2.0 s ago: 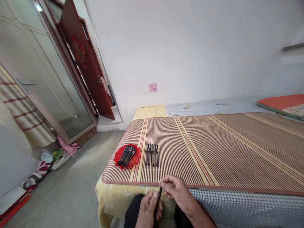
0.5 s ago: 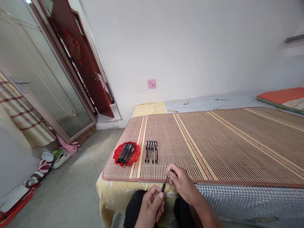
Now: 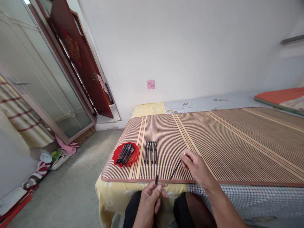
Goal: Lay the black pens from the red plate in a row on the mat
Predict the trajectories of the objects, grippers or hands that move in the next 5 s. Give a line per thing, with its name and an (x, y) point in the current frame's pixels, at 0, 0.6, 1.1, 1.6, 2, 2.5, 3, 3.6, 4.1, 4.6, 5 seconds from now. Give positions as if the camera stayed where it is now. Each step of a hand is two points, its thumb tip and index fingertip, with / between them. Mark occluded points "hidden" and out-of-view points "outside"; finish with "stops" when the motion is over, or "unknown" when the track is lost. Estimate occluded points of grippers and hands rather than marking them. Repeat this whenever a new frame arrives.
black pen barrel: (156, 187) (158, 190) (156, 185) (158, 184) (158, 185) (161, 183) (160, 158) (162, 159) (161, 159) (160, 155) (159, 155)
thin black pen refill: (176, 168) (168, 180) (167, 177) (167, 176) (168, 180) (166, 183) (160, 158) (162, 159) (161, 158) (160, 155) (159, 155)
left hand: (162, 184)/(165, 190) (163, 187)/(165, 196) (165, 184)/(164, 190) (165, 182)/(166, 188) (156, 177)/(165, 184) (161, 176)/(165, 187) (148, 192)/(151, 193) (151, 193)/(154, 192) (158, 181)/(162, 173) (162, 165)/(165, 158) (159, 164)/(163, 160)
right hand: (180, 153)/(182, 162) (172, 164)/(168, 166) (171, 161)/(167, 160) (168, 160)/(168, 162) (163, 164)/(165, 169) (160, 166)/(162, 168) (160, 147)/(161, 149) (161, 150)/(160, 152) (164, 156)/(161, 152) stops

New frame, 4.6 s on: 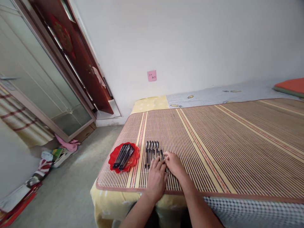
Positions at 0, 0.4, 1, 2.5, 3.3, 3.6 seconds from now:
right hand: (166, 159)/(162, 154) (166, 159)/(162, 154) (165, 159)/(161, 157) (165, 152)/(160, 149) stops

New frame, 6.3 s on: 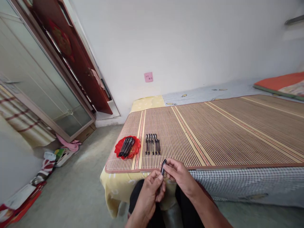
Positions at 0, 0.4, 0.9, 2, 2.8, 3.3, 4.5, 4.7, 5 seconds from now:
black pen barrel: (161, 177) (162, 175) (164, 179) (164, 182) stops
black pen cap: (163, 166) (166, 163) (186, 141) (162, 136) (158, 136) stops
left hand: (164, 173)/(163, 179) (166, 167)/(165, 174) (165, 175)/(169, 177) (163, 180)/(167, 183) (163, 178)/(167, 182) stops
right hand: (162, 164)/(162, 168) (164, 160)/(165, 165) (186, 139)/(185, 141) (162, 135)/(161, 137) (160, 135)/(159, 136) (157, 134)/(156, 133) (158, 133)/(156, 133) (161, 134)/(157, 134) (160, 136)/(157, 135)

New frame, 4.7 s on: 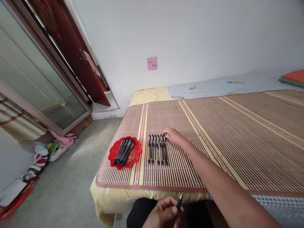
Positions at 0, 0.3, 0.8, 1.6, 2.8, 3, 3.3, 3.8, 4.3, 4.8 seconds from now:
black pen barrel: (177, 209) (177, 209) (175, 204) (175, 216) outside outside (173, 223) (173, 223) (175, 225) (173, 221)
thin black pen refill: hidden hidden hidden hidden (188, 203) (194, 200) (221, 184) (197, 203) (198, 210) (193, 210)
left hand: (177, 206)/(181, 210) (177, 206)/(181, 210) (174, 203)/(177, 206) (177, 203)/(182, 210) (186, 219)/(191, 227) (189, 223)/outside (183, 216)/(187, 223) (192, 224)/(190, 224) outside (194, 222)/(188, 227)
right hand: (167, 136)/(162, 135) (166, 138)/(162, 136) (166, 136)/(163, 134) (177, 190)/(174, 192) (188, 200)/(180, 191) (199, 187)/(190, 175) (232, 170)/(220, 160) (214, 186)/(201, 177) (208, 198)/(196, 191) (204, 201)/(189, 183)

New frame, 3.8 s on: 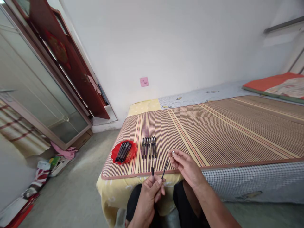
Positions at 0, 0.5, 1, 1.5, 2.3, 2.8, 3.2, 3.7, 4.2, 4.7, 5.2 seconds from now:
black pen barrel: (153, 181) (153, 180) (153, 178) (154, 178) (161, 168) (159, 152) (160, 152) (160, 153) (159, 149) stops
thin black pen refill: (166, 167) (166, 169) (163, 169) (162, 172) (162, 168) (160, 152) (161, 152) (162, 153) (160, 149) stops
left hand: (162, 177)/(164, 182) (163, 178)/(165, 183) (163, 175)/(162, 183) (161, 173)/(164, 181) (156, 166)/(162, 173) (147, 180)/(150, 181) (147, 179)/(150, 181) (150, 179)/(154, 177) (160, 161)/(163, 155) (159, 161)/(162, 156) (161, 163)/(165, 156)
right hand: (172, 154)/(169, 153) (169, 160)/(165, 160) (166, 160)/(162, 157) (164, 157)/(162, 161) (159, 150)/(160, 153) (159, 141)/(160, 143) (160, 142)/(161, 145) (160, 143)/(161, 147) (162, 147)/(161, 146) stops

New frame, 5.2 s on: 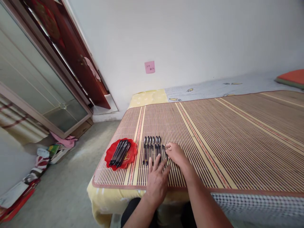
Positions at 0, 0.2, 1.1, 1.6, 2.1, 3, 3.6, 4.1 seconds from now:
black pen barrel: hidden hidden hidden hidden hidden hidden (122, 152) (128, 168)
black pen cap: hidden hidden hidden hidden hidden hidden (126, 147) (129, 156)
left hand: (166, 172)/(172, 164) (168, 174)/(174, 164) (166, 172)/(171, 166) (167, 172)/(171, 167) (164, 173)/(170, 167) (124, 199)/(127, 199) (121, 153)/(122, 154) (129, 165)/(129, 167)

